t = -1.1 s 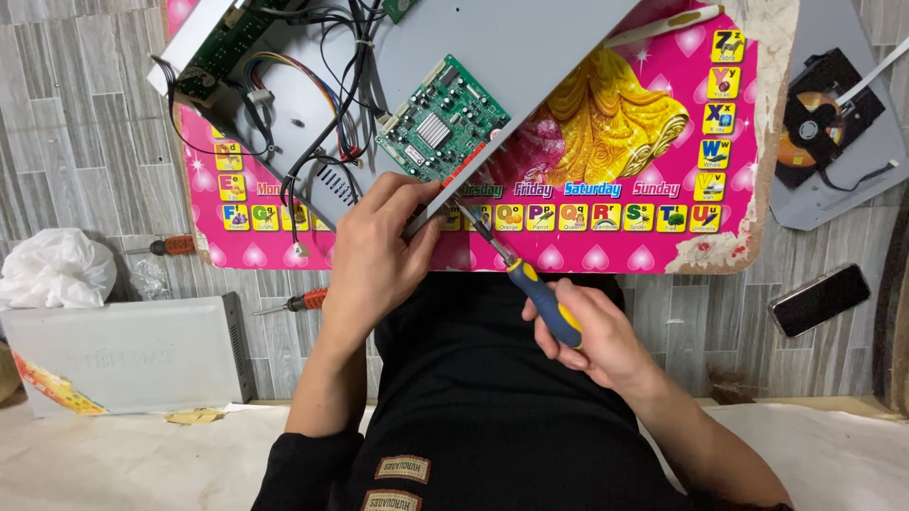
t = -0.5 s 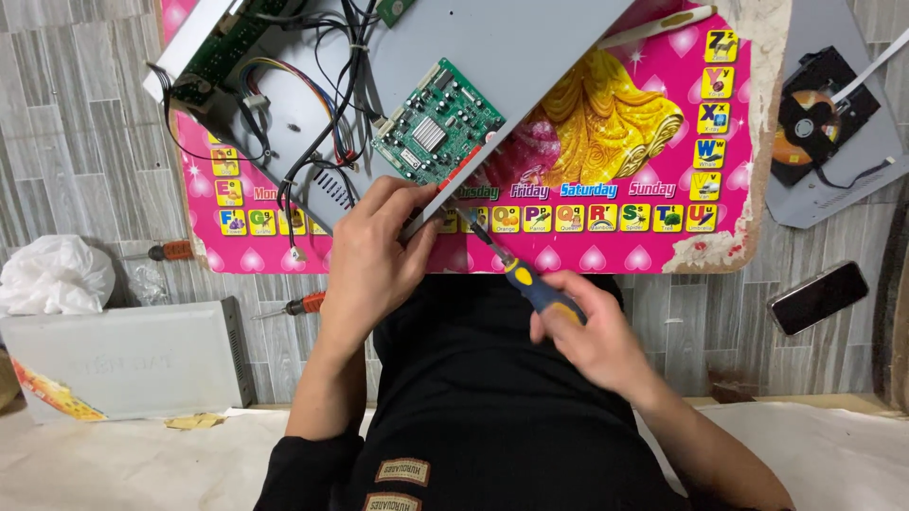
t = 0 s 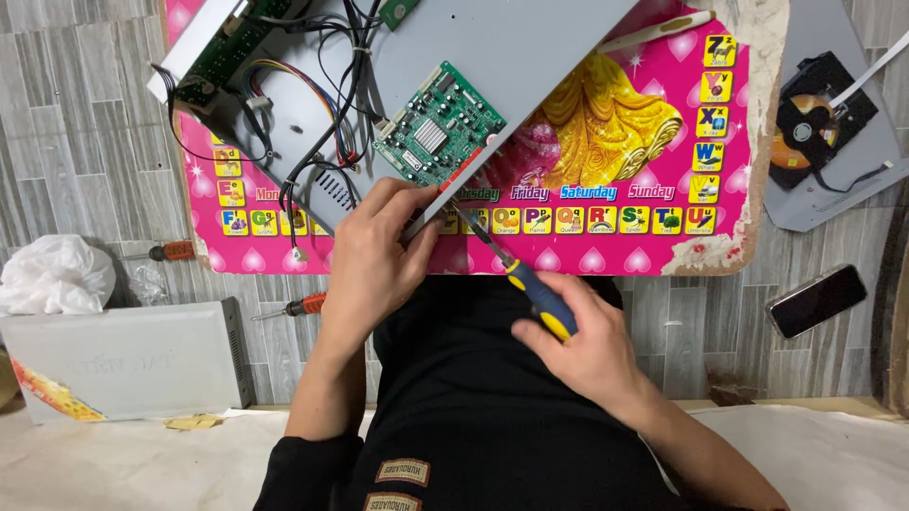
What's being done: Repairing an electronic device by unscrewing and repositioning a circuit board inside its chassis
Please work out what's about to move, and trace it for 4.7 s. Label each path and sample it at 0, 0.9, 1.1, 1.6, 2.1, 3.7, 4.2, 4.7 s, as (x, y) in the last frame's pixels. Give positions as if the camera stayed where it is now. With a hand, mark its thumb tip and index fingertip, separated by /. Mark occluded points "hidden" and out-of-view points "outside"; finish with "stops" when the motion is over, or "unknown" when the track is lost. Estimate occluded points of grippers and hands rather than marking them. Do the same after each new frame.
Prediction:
left hand: (438, 223)/(439, 195) (439, 225)/(440, 197) (439, 225)/(440, 195) (439, 226)/(441, 196) (440, 226)/(440, 195) (428, 218)/(428, 185) (430, 214)/(430, 182) (433, 205)/(422, 173)
right hand: (527, 322)/(530, 283) (527, 309)/(532, 272) (542, 290)/(530, 279) (529, 294)/(525, 276) (525, 296)/(529, 272) unknown

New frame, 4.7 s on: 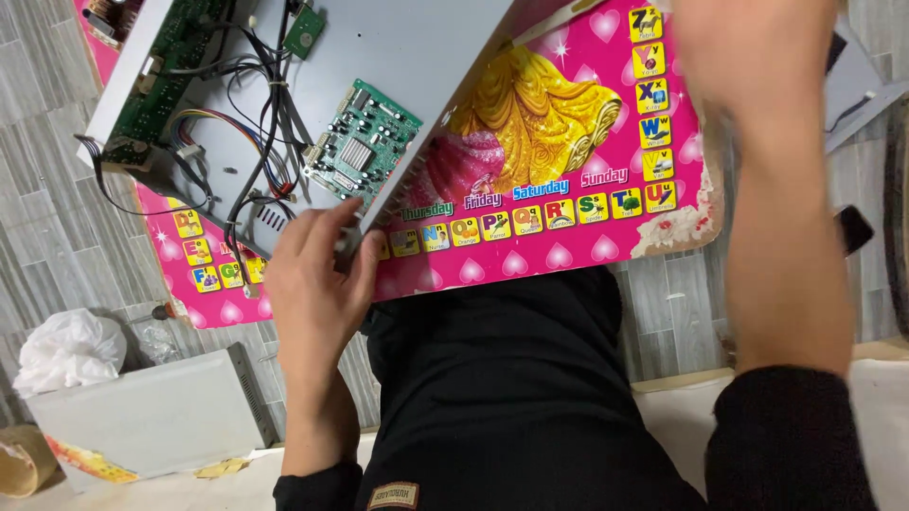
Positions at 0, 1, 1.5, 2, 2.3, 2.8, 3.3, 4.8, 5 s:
blue and yellow screwdriver: hidden (517, 306) (518, 294) (527, 276) (526, 276) (519, 273) (519, 275) (515, 274) (512, 273)
small metal screw: hidden (429, 283) (419, 270) (437, 218) (456, 221) hidden hidden hidden hidden
left hand: (375, 233)/(358, 203) (442, 281)/(443, 276) (421, 272)/(416, 266) (437, 234)/(444, 209) (460, 257)/(447, 210) (469, 265)/(451, 212) (465, 239)/(477, 224) (467, 248)/(471, 226) (465, 243)/(468, 223)

